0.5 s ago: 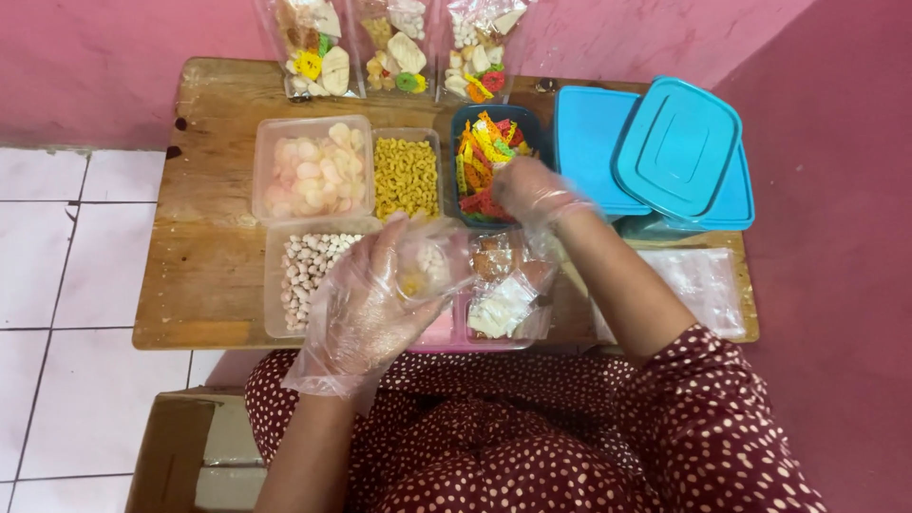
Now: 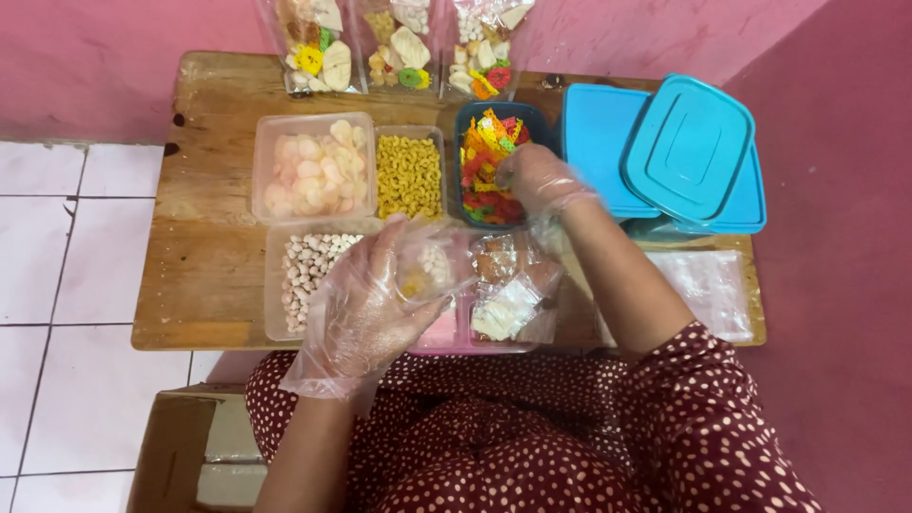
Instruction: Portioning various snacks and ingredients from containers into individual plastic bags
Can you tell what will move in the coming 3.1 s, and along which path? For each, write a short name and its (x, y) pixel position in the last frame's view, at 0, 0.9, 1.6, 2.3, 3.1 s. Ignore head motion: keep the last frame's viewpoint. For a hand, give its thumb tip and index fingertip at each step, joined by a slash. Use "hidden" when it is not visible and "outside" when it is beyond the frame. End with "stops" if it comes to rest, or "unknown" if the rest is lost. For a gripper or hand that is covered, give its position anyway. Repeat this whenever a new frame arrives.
clear plastic snack bag: (426, 266) (428, 266) (484, 270) (487, 293) (520, 268)
pinch of colorful crackers: hidden hidden (506, 249) (506, 271) (507, 296)
left hand: (442, 308)/(406, 223) (446, 298)/(412, 220) (517, 291)/(461, 200) (530, 304)/(467, 211) (442, 300)/(466, 256)
right hand: (510, 183)/(498, 184) (504, 199)/(506, 191) (518, 265)/(520, 256) (454, 338)/(403, 336) (622, 321)/(583, 306)

